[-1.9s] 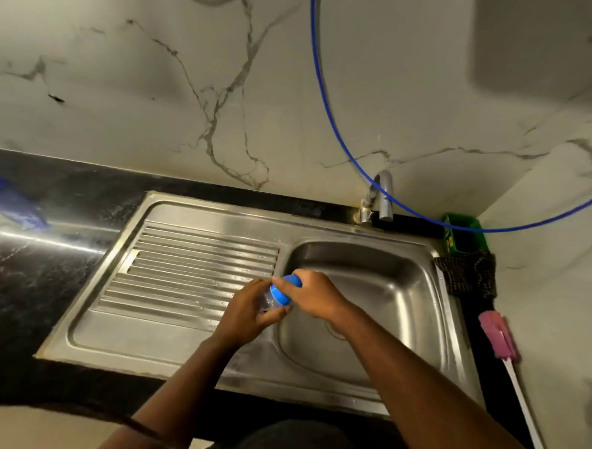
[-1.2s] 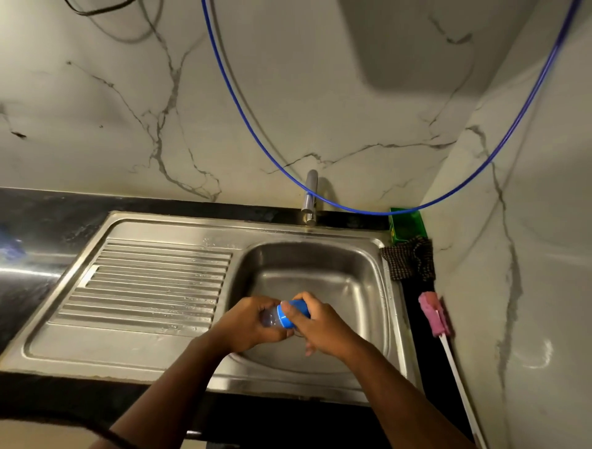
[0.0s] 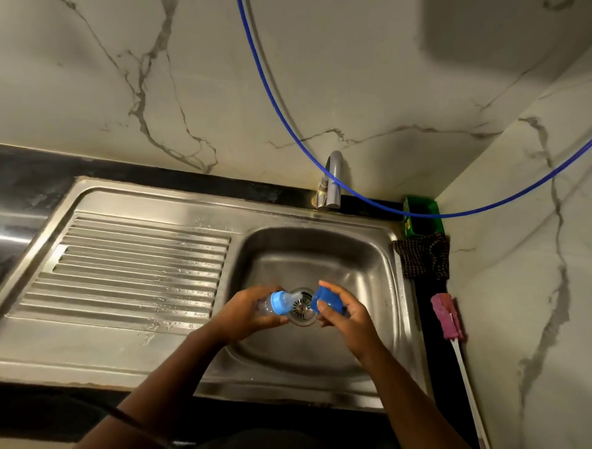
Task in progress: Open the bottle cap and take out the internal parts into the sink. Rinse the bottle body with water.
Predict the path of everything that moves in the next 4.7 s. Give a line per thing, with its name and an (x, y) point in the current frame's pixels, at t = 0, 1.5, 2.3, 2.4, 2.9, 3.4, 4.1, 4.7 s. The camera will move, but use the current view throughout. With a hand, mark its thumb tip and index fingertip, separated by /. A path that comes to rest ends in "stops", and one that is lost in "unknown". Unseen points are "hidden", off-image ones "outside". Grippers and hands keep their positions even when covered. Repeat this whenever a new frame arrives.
clear baby bottle body: (264, 305) (269, 315) (264, 311) (263, 310) (267, 310) (262, 307) (310, 264) (321, 243)
dark blue bottle cap: (327, 301) hidden hidden hidden hidden (335, 342) stops
light blue ring with nipple: (281, 302) (288, 317) (286, 309) (285, 308) (304, 336) (303, 344) (307, 346) (307, 346)
left hand: (287, 321)/(289, 298) (278, 338)/(288, 306) (278, 334)/(285, 299) (275, 332)/(281, 297) (277, 328)/(274, 298) (275, 320)/(268, 296) (311, 259)/(304, 243) (323, 207)/(317, 202)
right hand: (316, 305)/(319, 284) (277, 312)/(286, 317) (281, 307)/(287, 304) (283, 320)/(283, 299) (302, 338)/(308, 329) (298, 346)/(309, 330) (293, 274)/(303, 252) (311, 246)/(321, 231)

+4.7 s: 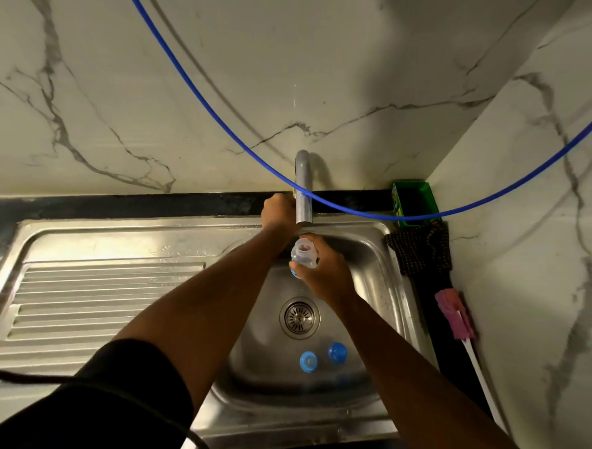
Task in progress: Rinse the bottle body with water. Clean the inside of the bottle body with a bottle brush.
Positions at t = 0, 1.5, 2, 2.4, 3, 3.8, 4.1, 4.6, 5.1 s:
clear baby bottle body: (302, 256) (296, 259) (297, 267) (301, 272) (300, 314) (268, 332) stops
pink sponge bottle brush with white handle: (468, 344) (468, 344) (468, 344) (468, 344) (463, 352) (354, 336) (356, 344) (341, 338) (326, 338)
left hand: (299, 215)/(292, 210) (277, 229)/(282, 232) (304, 208)/(299, 200) (305, 276)/(300, 260) (306, 335)/(300, 307) (277, 353)/(275, 315) (278, 352)/(274, 310) (268, 355)/(271, 321) (269, 356)/(271, 323)
right hand: (292, 263)/(301, 242) (290, 264)/(300, 236) (287, 270)/(295, 253) (298, 268)/(312, 263) (438, 333)/(457, 306) (296, 328)/(292, 317) (294, 320)/(305, 302) (300, 342)/(300, 327) (301, 344)/(306, 316)

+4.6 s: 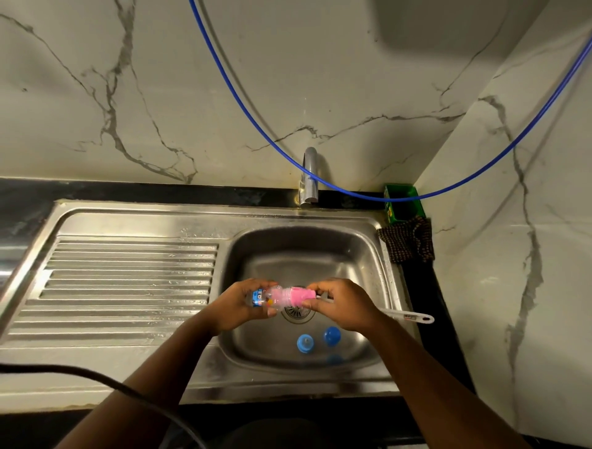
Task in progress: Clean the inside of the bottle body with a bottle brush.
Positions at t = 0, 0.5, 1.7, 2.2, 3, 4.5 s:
clear baby bottle body: (271, 297) (273, 293) (263, 283) (264, 287) (267, 279) (270, 274)
pink sponge bottle brush with white handle: (338, 302) (325, 298) (309, 289) (309, 288) (314, 278) (310, 276)
left hand: (274, 314)/(277, 287) (276, 310)/(279, 286) (260, 263)/(257, 275) (262, 267)/(258, 277) (264, 258)/(262, 270) (263, 255)/(261, 266)
right hand: (303, 303)/(302, 293) (304, 302)/(309, 281) (315, 287)/(313, 291) (312, 288)/(311, 286) (315, 281)/(323, 281) (311, 273)/(314, 279)

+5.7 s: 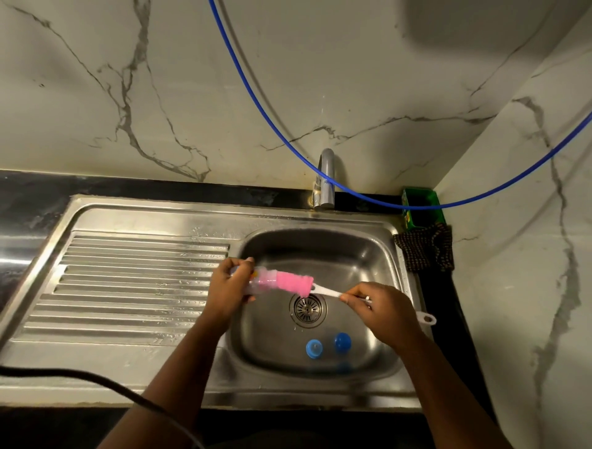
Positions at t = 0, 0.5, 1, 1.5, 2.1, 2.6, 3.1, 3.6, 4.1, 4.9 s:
clear baby bottle body: (253, 279) (266, 287) (270, 283) (278, 284) (270, 284) (266, 280) (290, 303) (290, 306) (291, 299) (286, 294)
pink sponge bottle brush with white handle: (336, 294) (326, 298) (325, 293) (326, 294) (338, 297) (336, 296) (355, 311) (364, 307) (361, 306) (357, 301)
left hand: (254, 261)/(253, 272) (267, 266)/(263, 276) (269, 263)/(267, 273) (275, 263)/(273, 273) (272, 266)/(270, 274) (268, 260)/(265, 270) (297, 324)/(300, 296) (296, 328)/(298, 292) (297, 318)/(302, 277) (294, 313)/(297, 273)
right hand: (342, 294)/(351, 301) (331, 298)/(339, 300) (328, 292)/(336, 295) (327, 295)/(335, 298) (342, 296)/(355, 302) (338, 296)/(351, 301) (309, 319)/(308, 295) (322, 313)/(316, 298) (321, 311)/(321, 297) (321, 302)/(325, 293)

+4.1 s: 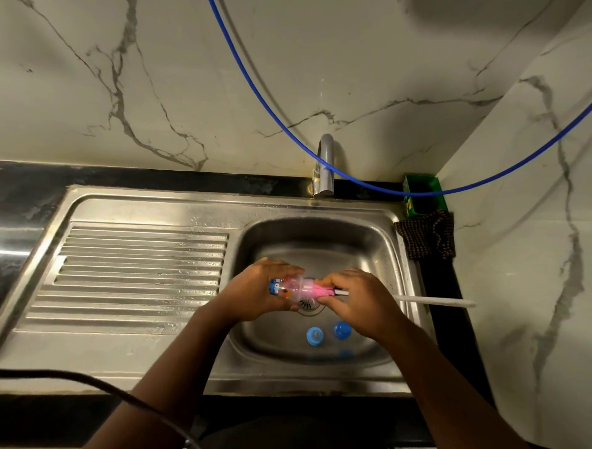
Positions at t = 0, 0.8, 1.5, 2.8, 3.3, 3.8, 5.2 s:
clear baby bottle body: (290, 288) (286, 283) (282, 281) (282, 279) (300, 268) (292, 280) (282, 265)
pink sponge bottle brush with white handle: (361, 294) (357, 289) (360, 283) (364, 292) (339, 304) (343, 300) (349, 286)
left hand: (297, 306)/(301, 266) (293, 301)/(296, 262) (292, 298)/(292, 258) (294, 295)/(292, 262) (302, 253)/(312, 263) (294, 259)/(299, 271) (283, 246)/(283, 252)
right hand: (320, 299)/(321, 286) (320, 291)/(324, 281) (325, 285)/(333, 277) (321, 281)/(320, 268) (315, 262)/(322, 234) (324, 259)/(333, 234) (317, 259)/(317, 246)

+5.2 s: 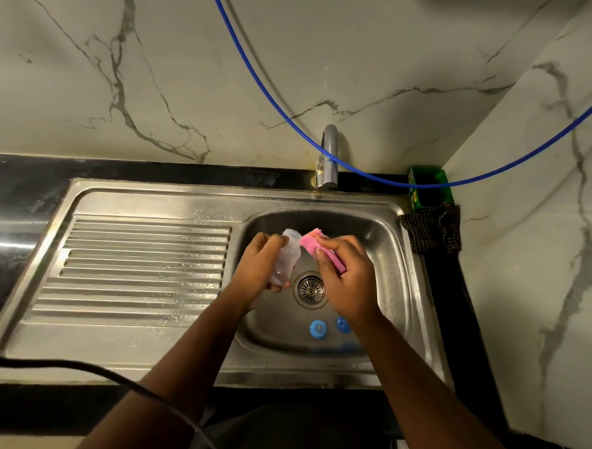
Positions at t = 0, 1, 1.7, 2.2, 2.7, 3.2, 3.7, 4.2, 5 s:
clear baby bottle body: (285, 258) (290, 268) (290, 259) (293, 256) (305, 277) (300, 271) (289, 253) (294, 284) (285, 258)
pink sponge bottle brush with white handle: (352, 280) (357, 280) (343, 292) (341, 288) (352, 278) (353, 277) (356, 280) (360, 282) (333, 289)
left hand: (286, 239)/(285, 245) (298, 287)/(291, 251) (293, 276)/(289, 249) (309, 258)/(298, 243) (311, 258)/(315, 263) (306, 256)/(310, 265) (296, 247)/(290, 251) (300, 297)/(293, 270) (290, 257)/(286, 254)
right hand: (320, 252)/(320, 239) (320, 248)/(315, 235) (316, 239)/(304, 242) (320, 243)/(320, 248) (322, 248)/(318, 227) (317, 249)/(316, 232) (324, 254)/(321, 239) (314, 267)/(309, 256) (308, 255)/(308, 247)

